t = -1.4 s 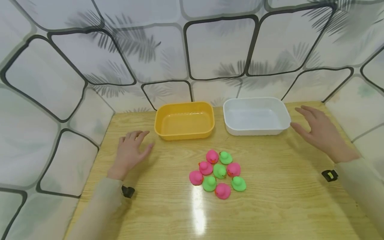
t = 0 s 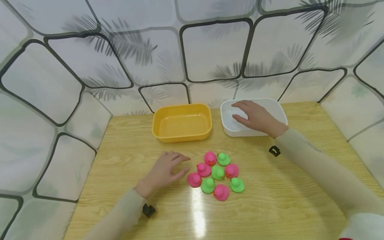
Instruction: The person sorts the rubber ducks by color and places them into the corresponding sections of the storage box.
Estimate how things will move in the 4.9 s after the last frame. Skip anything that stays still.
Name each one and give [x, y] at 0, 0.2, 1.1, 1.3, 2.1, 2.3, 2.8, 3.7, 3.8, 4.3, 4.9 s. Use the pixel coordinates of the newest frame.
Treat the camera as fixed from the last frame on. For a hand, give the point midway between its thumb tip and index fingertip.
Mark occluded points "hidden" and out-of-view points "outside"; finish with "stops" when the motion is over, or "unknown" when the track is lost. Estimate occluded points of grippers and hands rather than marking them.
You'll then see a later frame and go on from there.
pink rubber duck: [194, 179] [194, 179] [195, 181] [194, 181] [180, 156] [178, 149] [170, 131] [169, 118] [170, 118] [174, 122] [174, 122]
left hand: [190, 164] [193, 172] [198, 181] [196, 181] [181, 156] [179, 148] [172, 130] [171, 118] [171, 118] [172, 119] [180, 134]
right hand: [233, 112] [226, 111] [209, 117] stops

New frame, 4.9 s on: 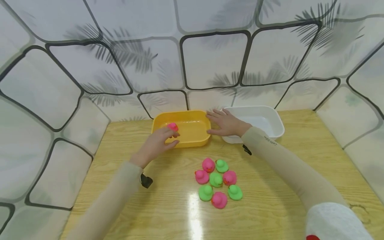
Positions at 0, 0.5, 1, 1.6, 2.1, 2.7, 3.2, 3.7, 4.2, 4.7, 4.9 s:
pink rubber duck: [202, 177] [202, 177] [202, 177] [202, 177] [198, 175] [192, 169] [188, 158] [186, 141] [183, 129] stops
left hand: [179, 140] [190, 157] [201, 172] [203, 175] [198, 173] [191, 167] [187, 157] [184, 139] [183, 127] stops

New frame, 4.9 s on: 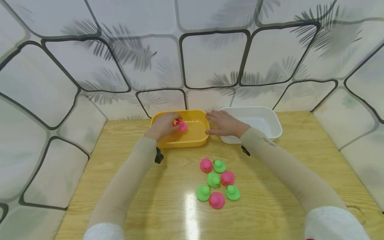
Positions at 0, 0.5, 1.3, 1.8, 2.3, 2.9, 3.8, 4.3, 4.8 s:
pink rubber duck: [206, 165] [206, 165] [206, 165] [206, 165] [207, 165] [206, 166] [189, 162] [180, 150] [172, 133]
left hand: [181, 124] [184, 128] [196, 147] [205, 159] [209, 166] [210, 168] [192, 163] [182, 151] [174, 135]

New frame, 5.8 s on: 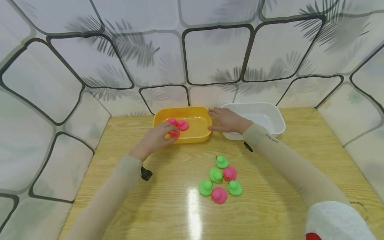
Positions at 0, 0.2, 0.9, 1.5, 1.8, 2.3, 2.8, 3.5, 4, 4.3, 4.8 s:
pink rubber duck: [219, 195] [219, 195] [219, 195] [219, 195] [219, 196] [220, 194] [213, 177] [197, 144] [191, 131] [187, 131] [179, 134]
left hand: [178, 136] [183, 142] [206, 168] [219, 194] [220, 196] [220, 193] [211, 177] [195, 144] [190, 131] [187, 130] [191, 134]

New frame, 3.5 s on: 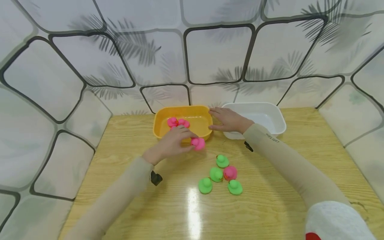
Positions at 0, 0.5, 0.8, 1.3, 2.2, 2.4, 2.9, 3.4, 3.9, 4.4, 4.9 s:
pink rubber duck: [198, 143] [192, 130] [188, 130] [180, 133] [180, 133] [180, 133] [180, 133] [180, 133] [180, 133] hidden hidden
pink rubber duck: [230, 173] [230, 173] [230, 173] [230, 173] [230, 173] [230, 173] [231, 173] [232, 171] [222, 153] [198, 129] [190, 132]
left hand: [196, 143] [191, 130] [188, 130] [191, 133] [227, 170] [229, 172] [231, 174] [233, 171] [221, 153] [198, 129] [190, 126]

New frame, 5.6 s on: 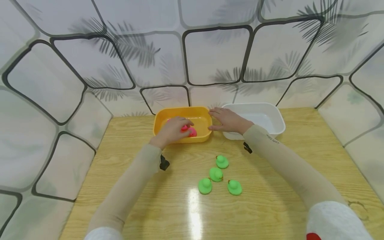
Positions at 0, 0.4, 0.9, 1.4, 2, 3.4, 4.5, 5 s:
green rubber duck: [222, 162] [222, 162] [222, 162] [222, 162] [222, 162] [233, 151] [235, 128] [235, 128]
left hand: [192, 129] [198, 129] [203, 126] [213, 123] [222, 120] stops
right hand: [209, 120] [214, 120] [220, 127] [223, 142] [222, 157] [232, 149] [236, 121] [239, 130]

